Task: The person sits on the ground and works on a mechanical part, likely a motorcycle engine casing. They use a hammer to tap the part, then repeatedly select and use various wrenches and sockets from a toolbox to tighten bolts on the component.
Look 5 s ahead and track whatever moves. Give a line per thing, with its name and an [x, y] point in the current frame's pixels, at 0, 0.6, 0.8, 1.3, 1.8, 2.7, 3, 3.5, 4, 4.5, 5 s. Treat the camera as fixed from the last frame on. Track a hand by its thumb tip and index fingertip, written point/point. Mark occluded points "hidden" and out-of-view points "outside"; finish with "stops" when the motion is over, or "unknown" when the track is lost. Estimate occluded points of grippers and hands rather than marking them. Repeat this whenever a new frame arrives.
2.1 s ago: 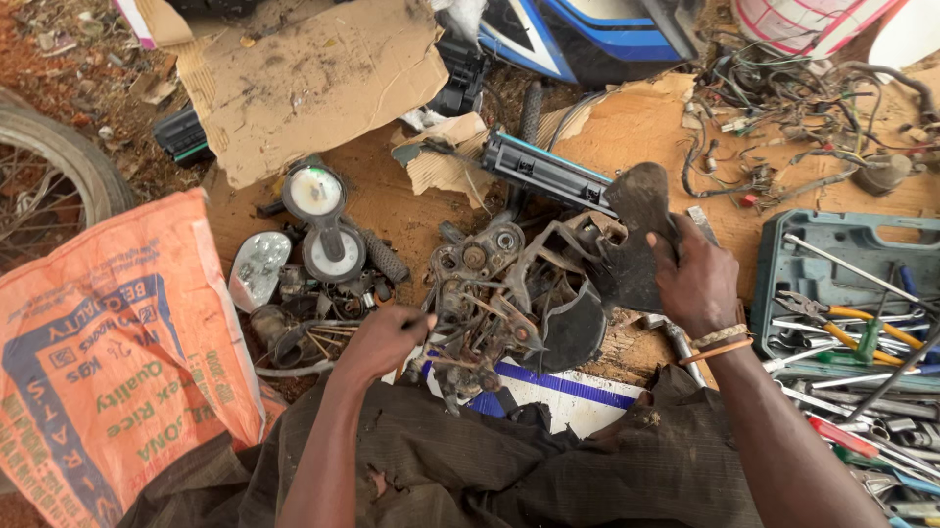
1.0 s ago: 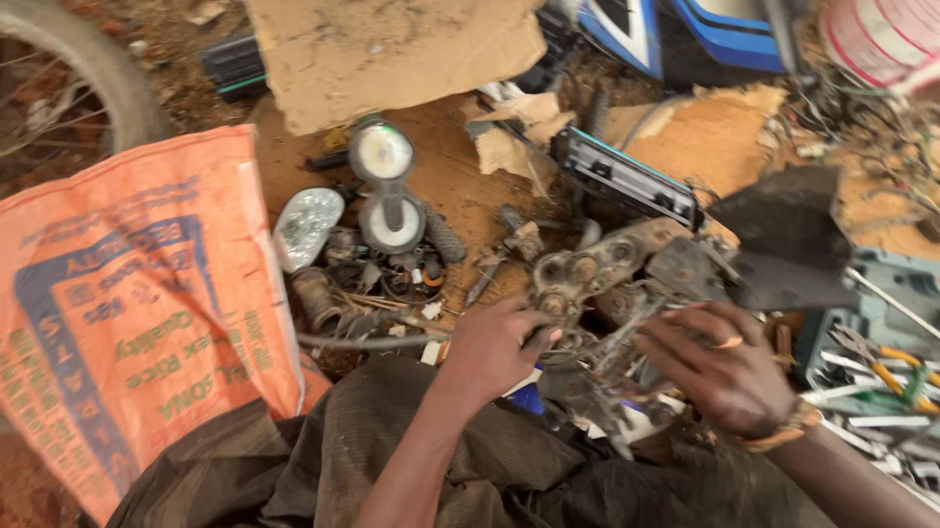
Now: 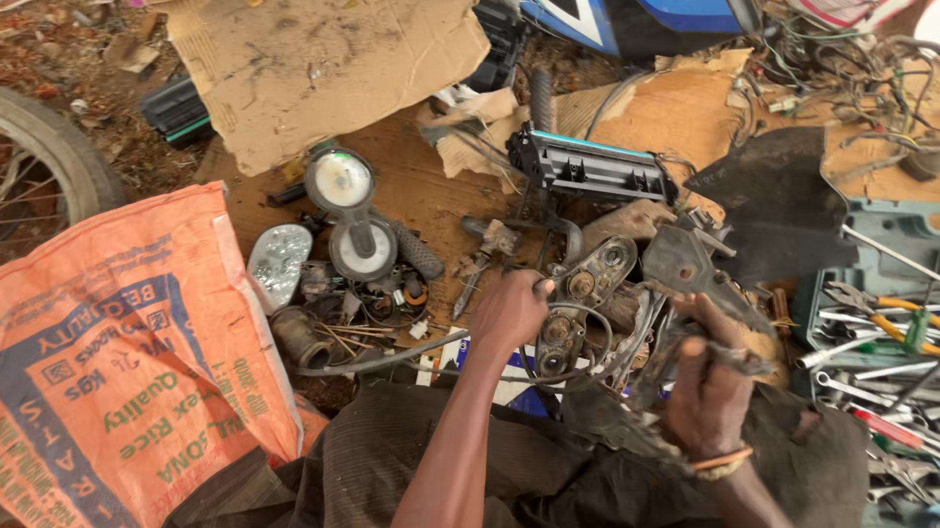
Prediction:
motorcycle handlebar assembly with brackets and cables: [639, 308] [684, 309] [704, 286] [724, 267] [695, 280] [478, 241] [471, 258] [453, 255] [441, 239] [467, 271] [500, 252]
black toner cartridge with teal roller: [595, 166] [595, 166] [595, 166] [595, 166] [595, 166] [656, 129] [652, 144] stops
left hand: [546, 285]/[541, 293] [543, 323]/[525, 323] [534, 277]/[546, 241] [621, 365]/[605, 337] [601, 274]/[591, 261] [423, 253]/[393, 207] [473, 263]/[420, 241] [446, 228]/[383, 211] [413, 204]/[351, 185] [469, 259]/[422, 230] [563, 256]/[519, 222]
right hand: [693, 333]/[710, 294] [807, 265]/[769, 257] [874, 191]/[822, 198] [904, 143]/[840, 171] [887, 191]/[826, 209] [635, 222]/[610, 219] [621, 287]/[611, 271] [513, 363]/[533, 298] [586, 320]/[603, 289] [579, 327]/[574, 288] [587, 312]/[560, 305]

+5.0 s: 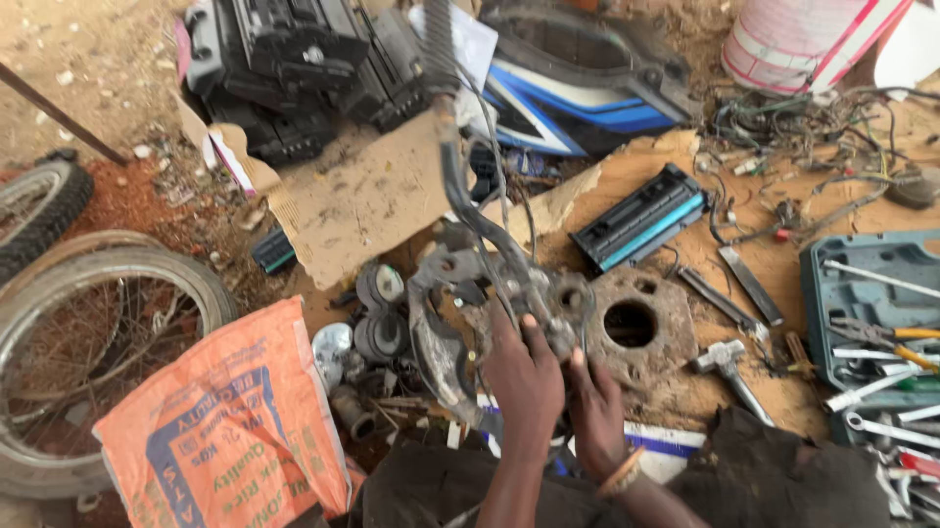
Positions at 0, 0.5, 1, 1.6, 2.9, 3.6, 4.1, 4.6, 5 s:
motorcycle handlebar assembly with brackets and cables: [492, 323] [556, 320] [589, 329] [594, 330] [597, 332] [596, 335] [591, 335] [590, 343] [586, 341]
steel hammer with dark handle: [737, 381] [737, 381] [742, 388] [759, 378] [934, 381] [721, 394] [728, 401] [715, 452] [705, 463]
left hand: [529, 319]/[498, 297] [468, 321]/[424, 300] [539, 298]/[490, 284] [546, 295]/[501, 274] [587, 312]/[530, 265] [580, 311]/[524, 264] [579, 307]/[522, 261] [573, 312]/[516, 266] [580, 309]/[510, 265]
right hand: [580, 367]/[559, 364] [611, 379]/[600, 374] [739, 398]/[741, 384] [746, 404]/[759, 380] [884, 414]/[843, 407] [710, 402]/[697, 416] [719, 405]/[707, 421] [711, 475]/[699, 485] [713, 480]/[695, 494]

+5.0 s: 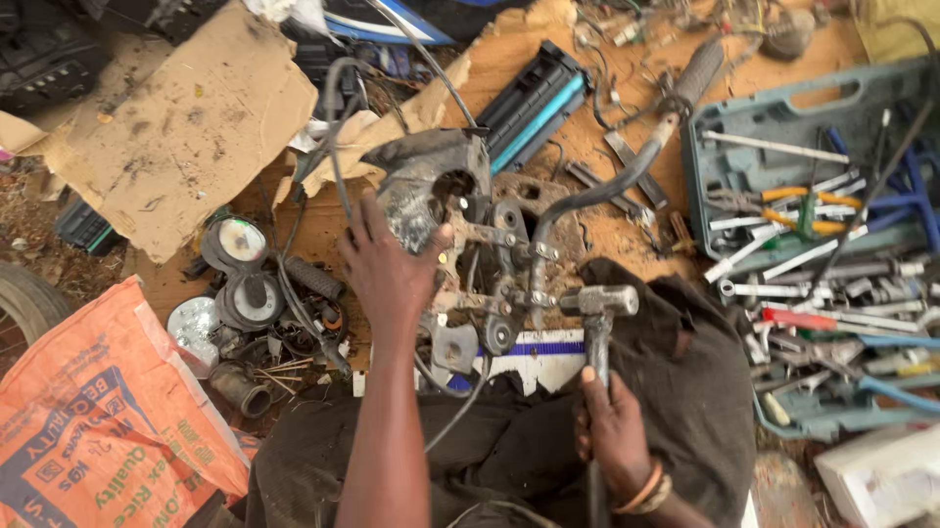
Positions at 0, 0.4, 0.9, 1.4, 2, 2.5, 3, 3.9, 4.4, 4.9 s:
motorcycle handlebar assembly with brackets and cables: [473, 264] [481, 258] [479, 259] [461, 259] [434, 266] [418, 268] [404, 267] [459, 263] [417, 270] [419, 273]
steel hammer with dark handle: [598, 359] [715, 345] [587, 309] [571, 304] stops
long dark metal rod: [874, 198] [874, 198] [874, 198] [874, 198] [874, 198] [877, 201] outside hidden hidden hidden
blue-handled T socket wrench: hidden hidden hidden hidden hidden hidden hidden hidden [913, 222] [876, 217]
silver T socket wrench with black handle: [778, 147] [778, 147] [778, 147] [778, 147] [778, 147] [778, 147] [778, 147] [787, 157] [793, 224] [770, 252]
left hand: [459, 231]/[376, 195] [463, 231]/[377, 206] [451, 236]/[365, 207] [432, 238]/[347, 205] [402, 245]/[321, 216] [385, 238]/[308, 208] [372, 244]/[293, 216] [433, 241]/[344, 204] [379, 259]/[325, 214] [377, 256]/[301, 220]
right hand: [607, 371]/[593, 386] [661, 361]/[639, 361] [590, 277]/[582, 288] [616, 309]/[634, 292] [729, 323]/[727, 323] [834, 211]/[850, 209] [917, 268]/[934, 274] [849, 196]/[856, 205] [884, 257]/[890, 271] [888, 215]/[908, 204]

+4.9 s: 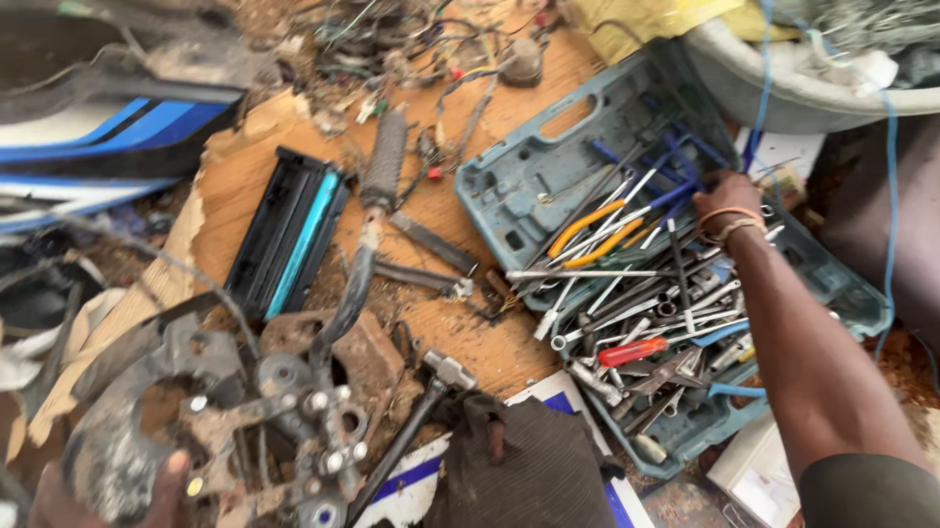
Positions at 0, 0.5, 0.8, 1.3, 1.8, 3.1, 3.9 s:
motorcycle handlebar assembly with brackets and cables: [247, 444] [252, 443] [262, 437] [253, 431] [249, 440] [276, 431] [272, 425]
blue-handled T socket wrench: [679, 195] [688, 211] [743, 203] [698, 245] [674, 273] stops
long blue-handled T socket wrench: hidden hidden hidden [632, 192] [626, 201] [672, 218] [552, 339]
left hand: [176, 458]/[46, 472] [195, 447]/[61, 461] [206, 437]/[75, 448] [203, 440]/[71, 452] [185, 455]/[56, 474] [232, 419]/[108, 425] [231, 420]/[100, 430]
right hand: [689, 188]/[702, 171] [784, 164]/[772, 154] [868, 162]/[852, 181] [792, 199]/[789, 217] [644, 187]/[666, 191] [761, 167]/[763, 185] [549, 248]/[519, 256]

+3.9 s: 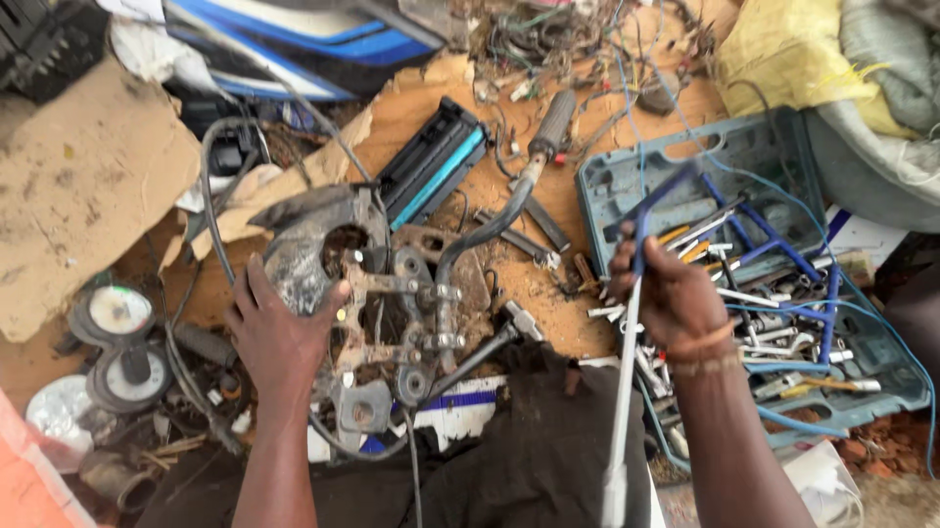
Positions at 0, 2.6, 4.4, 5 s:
motorcycle handlebar assembly with brackets and cables: [374, 311] [307, 317] [383, 309] [386, 310]
long blue-handled T socket wrench: [632, 315] [616, 425] [667, 299] [596, 313]
left hand: [349, 292]/[251, 263] [278, 314]/[194, 286] [356, 284]/[261, 255] [359, 285]/[264, 256]
right hand: [659, 235]/[632, 234] [689, 298]/[690, 292] [806, 271]/[805, 300] [754, 228]/[738, 248]

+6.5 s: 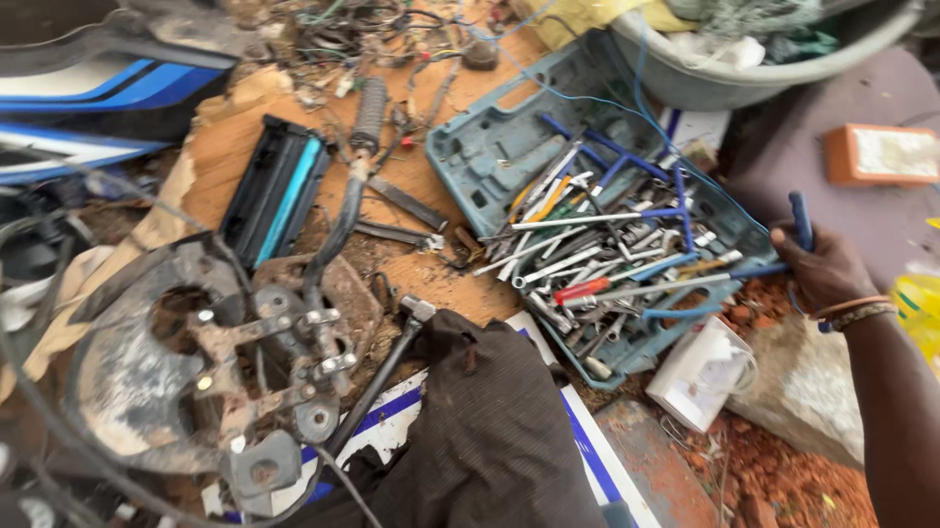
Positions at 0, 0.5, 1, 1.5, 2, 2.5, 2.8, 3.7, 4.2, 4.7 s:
motorcycle handlebar assembly with brackets and cables: [250, 367] [250, 367] [235, 380] [231, 395] [228, 397] [239, 387] [241, 381] [243, 377] [235, 377] [234, 382]
long blue-handled T socket wrench: [690, 283] [661, 281] stops
left hand: [375, 524]/[353, 410] [354, 481]/[319, 391] [153, 452]/[59, 443] [167, 477]/[104, 467] [165, 482]/[105, 471] [179, 470]/[110, 449] [182, 457]/[113, 438] [186, 448]/[115, 433] [171, 448]/[114, 438] [168, 445]/[110, 440]
right hand: [772, 233]/[770, 237] [719, 244]/[744, 231] [588, 186]/[609, 174] [605, 183]/[628, 169] [551, 193]/[553, 188] [515, 267]/[487, 268] [495, 279]/[476, 270] [546, 240]/[538, 233] [526, 285]/[499, 284] [565, 282]/[541, 277]

